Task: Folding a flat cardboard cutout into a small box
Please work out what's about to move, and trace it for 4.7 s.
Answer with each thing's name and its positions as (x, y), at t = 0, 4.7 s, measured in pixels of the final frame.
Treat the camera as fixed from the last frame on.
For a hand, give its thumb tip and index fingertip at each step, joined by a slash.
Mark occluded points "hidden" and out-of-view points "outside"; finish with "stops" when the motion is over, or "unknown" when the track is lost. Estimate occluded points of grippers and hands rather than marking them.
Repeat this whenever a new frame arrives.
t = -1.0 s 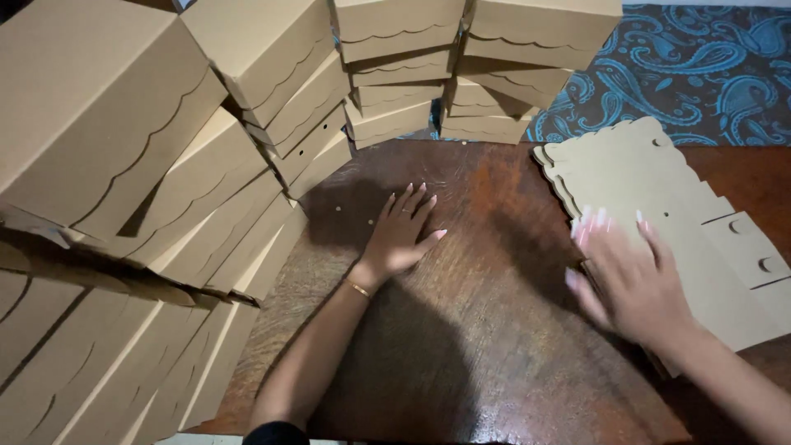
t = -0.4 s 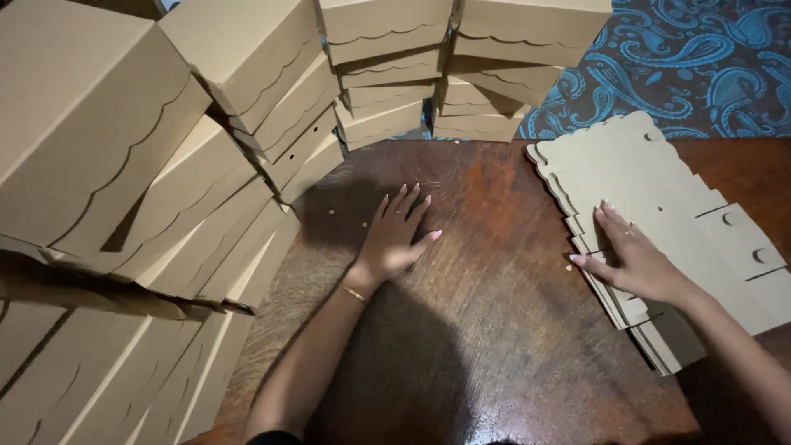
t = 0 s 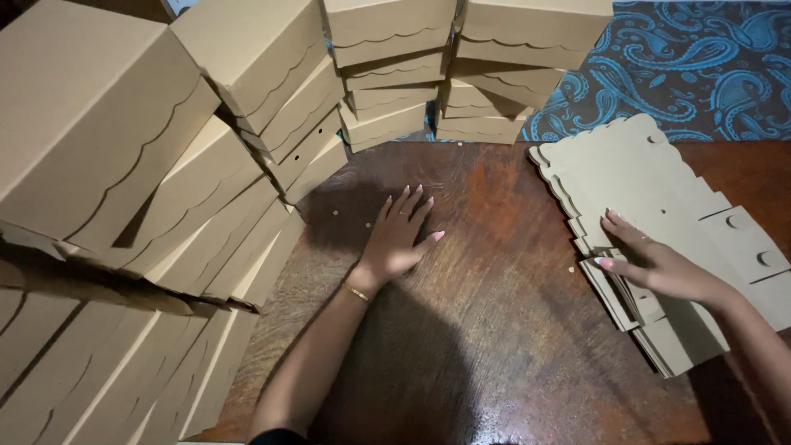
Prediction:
flat scalloped cardboard box cutout: (672, 237) (664, 216)
left hand: (440, 234)/(431, 201) (558, 193)/(557, 176)
right hand: (604, 263)/(599, 219) (673, 259)/(659, 225)

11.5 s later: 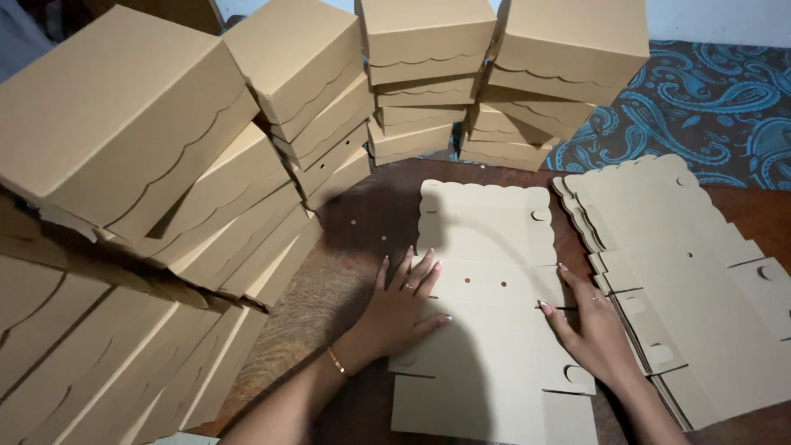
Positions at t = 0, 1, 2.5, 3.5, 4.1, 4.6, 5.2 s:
flat scalloped cardboard box cutout: (491, 305) (488, 305) (488, 289) (487, 292) stops
left hand: (448, 320)/(437, 268) (438, 310)/(437, 267) (474, 426)/(500, 353) (472, 425)/(499, 356) (474, 424)/(501, 358) (483, 424)/(501, 357) (483, 424)/(502, 354)
right hand: (547, 309)/(562, 270) (547, 308)/(562, 270) (509, 190)/(511, 179) (467, 225)/(481, 194) (441, 234)/(453, 201) (473, 226)/(483, 196) (511, 202)/(505, 180)

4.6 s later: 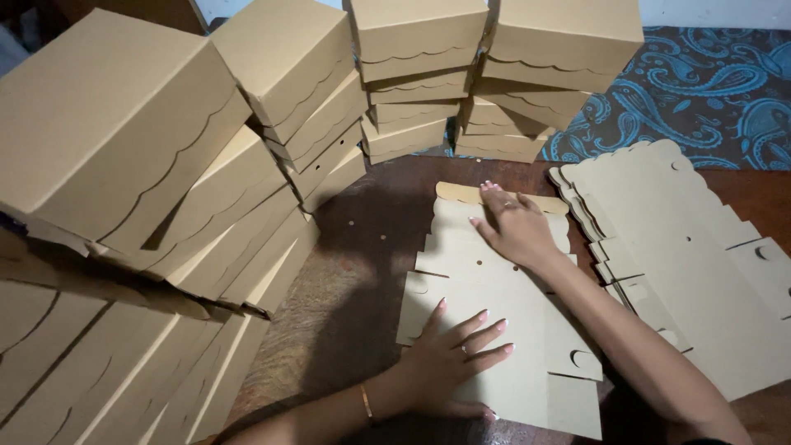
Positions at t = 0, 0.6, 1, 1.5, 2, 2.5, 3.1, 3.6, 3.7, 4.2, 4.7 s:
flat scalloped cardboard box cutout: (498, 292) (493, 288) (495, 288) (496, 312) (492, 310) (492, 310) (495, 309) (498, 301) (496, 296) (493, 286) (495, 286)
left hand: (494, 418)/(509, 350) (494, 418)/(508, 347) (494, 419)/(509, 347) (495, 412)/(504, 343) (494, 406)/(500, 341) (495, 405)/(500, 342) (490, 426)/(501, 348) (495, 418)/(498, 369) (493, 394)/(496, 369) (489, 371)/(497, 356) (496, 379)/(498, 359)
right hand: (473, 220)/(480, 189) (509, 194)/(502, 172) (518, 217)/(520, 186) (494, 325)/(475, 275) (492, 319)/(475, 273) (490, 317)/(475, 274) (500, 308)/(501, 275) (588, 262)/(577, 239) (557, 269)/(551, 238) (513, 386)/(487, 313) (527, 410)/(469, 348)

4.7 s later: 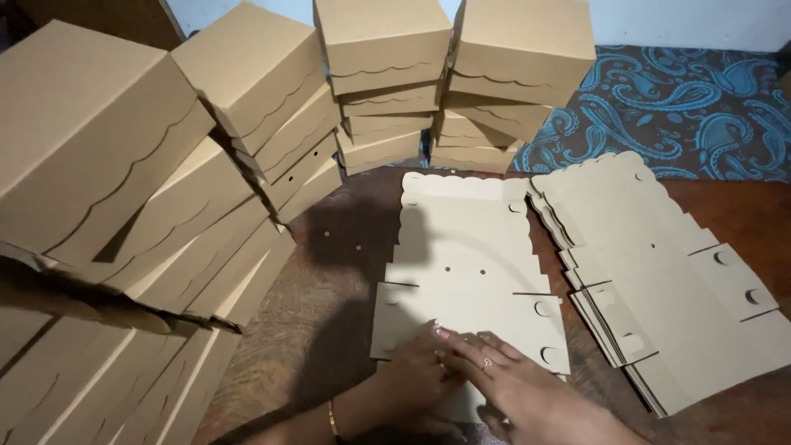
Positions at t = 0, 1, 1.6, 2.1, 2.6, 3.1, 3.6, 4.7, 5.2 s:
flat scalloped cardboard box cutout: (467, 292) (465, 292) (460, 295) (456, 285) (452, 284) (452, 284) (453, 285) (453, 285) (458, 293)
left hand: (468, 385)/(470, 365) (449, 412)/(464, 374) (446, 410)/(470, 390) (433, 348)/(433, 320) (442, 354)/(445, 309) (441, 354)/(443, 312) (411, 313)/(420, 281) (400, 305)/(402, 263) (394, 303)/(404, 273)
right hand: (498, 415)/(441, 354) (471, 427)/(434, 371) (482, 392)/(454, 355) (480, 343)/(483, 341) (453, 335)/(444, 293) (453, 337)/(446, 296) (454, 338)/(445, 296) (435, 372)/(437, 305) (468, 378)/(474, 368)

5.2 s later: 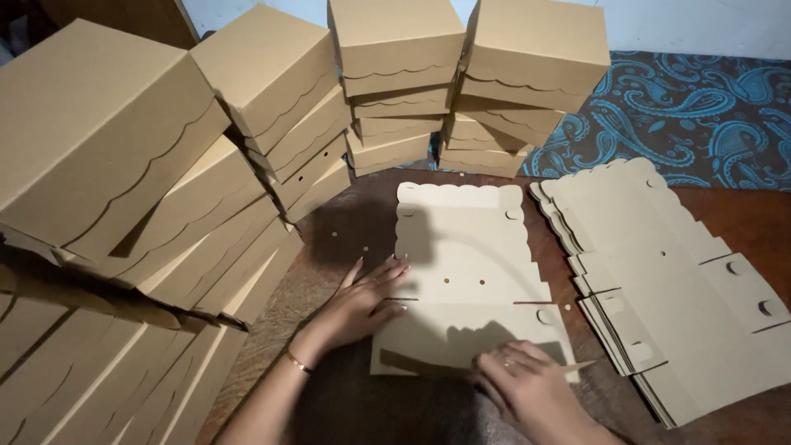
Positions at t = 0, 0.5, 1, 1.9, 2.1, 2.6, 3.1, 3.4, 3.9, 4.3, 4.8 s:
flat scalloped cardboard box cutout: (466, 297) (484, 294) (481, 276) (482, 276) (481, 274) (486, 258) (478, 239) (459, 264) (455, 286) stops
left hand: (401, 306)/(412, 276) (392, 321)/(424, 304) (399, 292)/(408, 286) (433, 337)/(419, 283) (434, 331)/(422, 286) (411, 307)/(404, 271) (386, 284)/(368, 244) (373, 269)/(358, 234) (427, 324)/(416, 275) (433, 345)/(426, 284) (433, 361)/(433, 298)
right hand: (475, 383)/(481, 373) (520, 315)/(530, 316) (469, 319)/(462, 278) (466, 319)/(462, 278) (463, 321)/(464, 273) (505, 305)/(517, 259) (545, 281)/(601, 241) (515, 304)/(575, 240) (482, 312)/(492, 264) (451, 370)/(448, 304) (459, 361)/(455, 315)

